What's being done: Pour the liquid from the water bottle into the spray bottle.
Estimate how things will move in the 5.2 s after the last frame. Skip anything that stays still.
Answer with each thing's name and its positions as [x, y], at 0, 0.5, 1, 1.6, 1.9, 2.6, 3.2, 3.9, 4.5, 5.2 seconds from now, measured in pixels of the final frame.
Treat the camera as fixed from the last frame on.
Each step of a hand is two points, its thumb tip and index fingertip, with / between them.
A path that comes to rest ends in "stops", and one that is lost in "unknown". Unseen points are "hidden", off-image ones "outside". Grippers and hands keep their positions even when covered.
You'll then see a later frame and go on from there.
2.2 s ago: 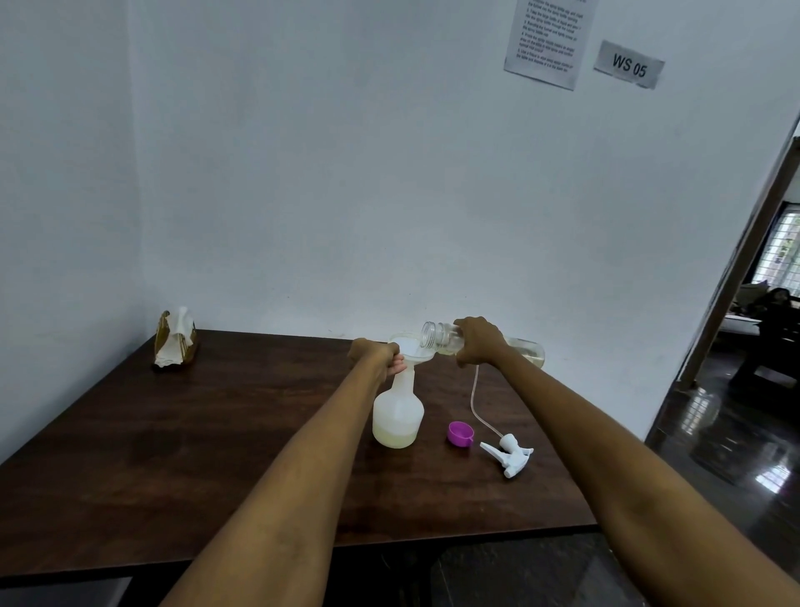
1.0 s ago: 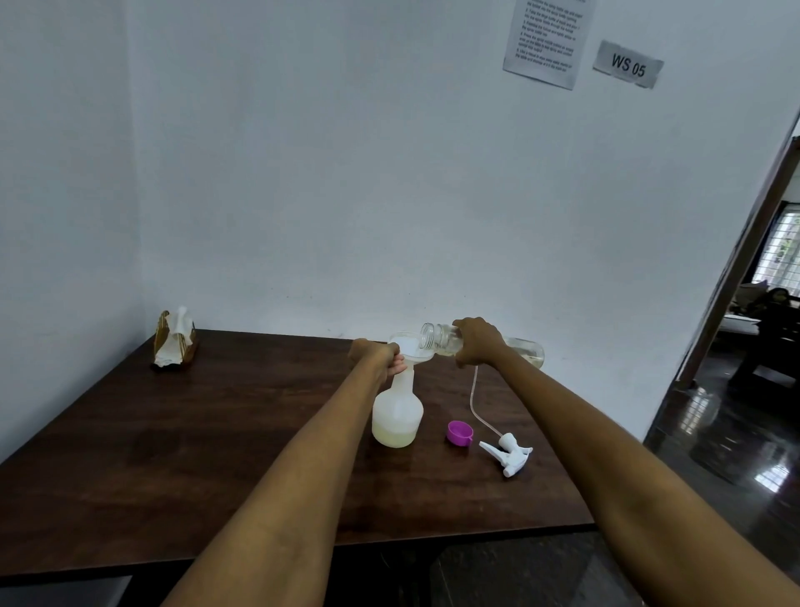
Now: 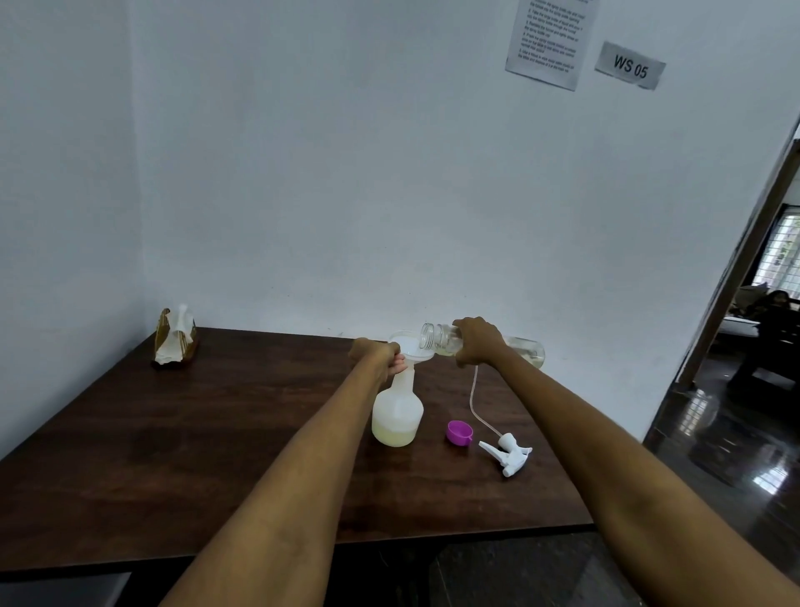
clear water bottle: [481, 344] [480, 344] [480, 345] [483, 348] [471, 358] [476, 366] [477, 350] [483, 344] stops
left hand: [396, 354]/[395, 355] [393, 354]/[399, 354] [395, 354]/[397, 352] [395, 354]/[400, 354] [395, 352]/[397, 354] [399, 349]/[394, 356] [392, 353]/[388, 355] [393, 350]/[378, 348] [392, 352]/[385, 352] [391, 349]/[379, 348]

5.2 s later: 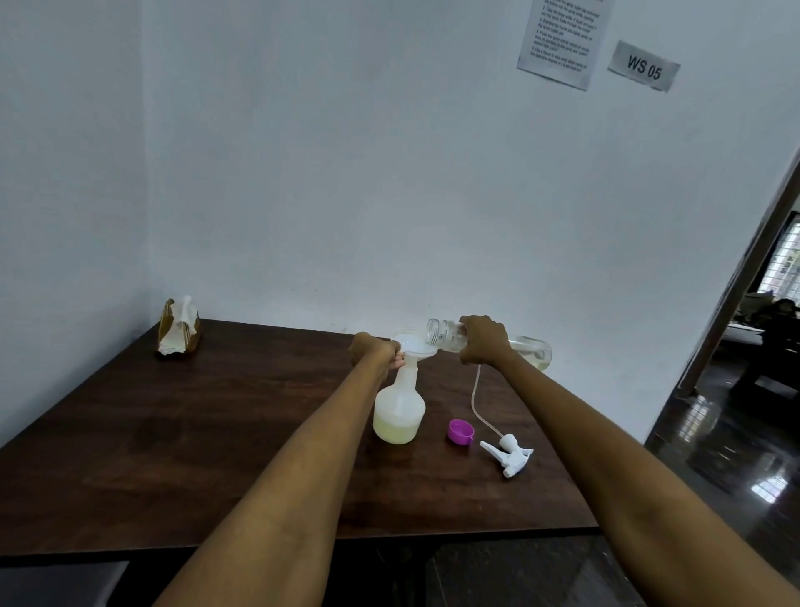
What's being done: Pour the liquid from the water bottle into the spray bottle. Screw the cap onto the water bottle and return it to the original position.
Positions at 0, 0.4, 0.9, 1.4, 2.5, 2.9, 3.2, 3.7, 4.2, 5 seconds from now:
clear water bottle: [489, 343] [488, 342] [486, 351] [490, 358] [490, 345] [489, 346] [479, 360] [480, 387] [415, 414] [291, 385]
left hand: [395, 346]/[383, 344] [395, 346]/[382, 340] [396, 347]/[382, 342] [397, 351]/[390, 343] [397, 351]/[389, 349] [398, 352]/[392, 353] [400, 352]/[402, 355] [399, 352]/[387, 358] [349, 424]/[352, 414] [304, 393]/[289, 375]
right hand: [468, 353]/[465, 338] [469, 351]/[466, 337] [463, 363]/[468, 350] [463, 369]/[469, 350] [472, 355]/[468, 339] [470, 353]/[466, 339] [459, 363]/[464, 348] [464, 383]/[463, 372] [399, 402]/[391, 387] [277, 392]/[295, 361]

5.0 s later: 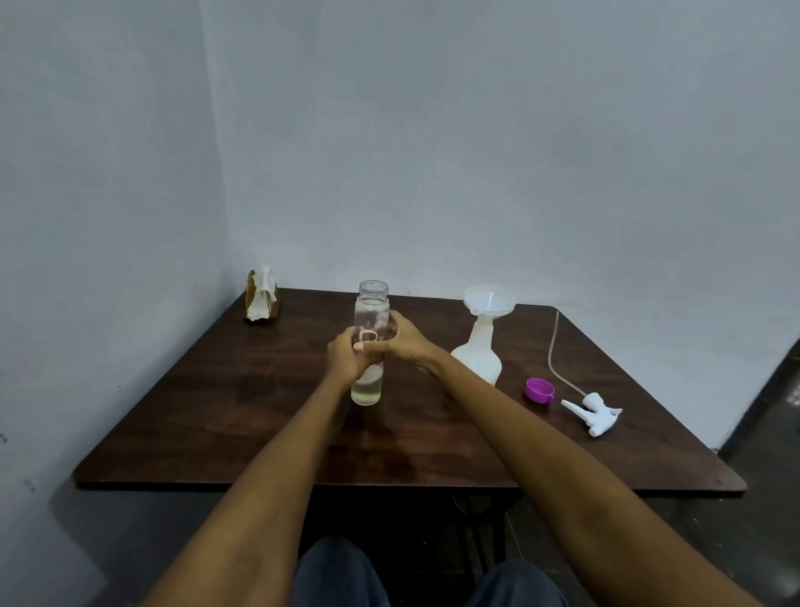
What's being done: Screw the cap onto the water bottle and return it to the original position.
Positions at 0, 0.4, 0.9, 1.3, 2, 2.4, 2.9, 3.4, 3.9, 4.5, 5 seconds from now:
purple bottle cap: [539, 390] [539, 390] [539, 390] [532, 389] [427, 297] [383, 285] [370, 289] stops
right hand: [358, 351]/[371, 321] [420, 384]/[413, 375] [526, 388]/[545, 376] [523, 396]/[536, 377] [417, 311]/[415, 262] [387, 307]/[377, 275] [382, 298]/[357, 292] [353, 295]/[377, 279] [372, 299]/[374, 287] [354, 246]/[366, 282] [367, 235]/[393, 257]

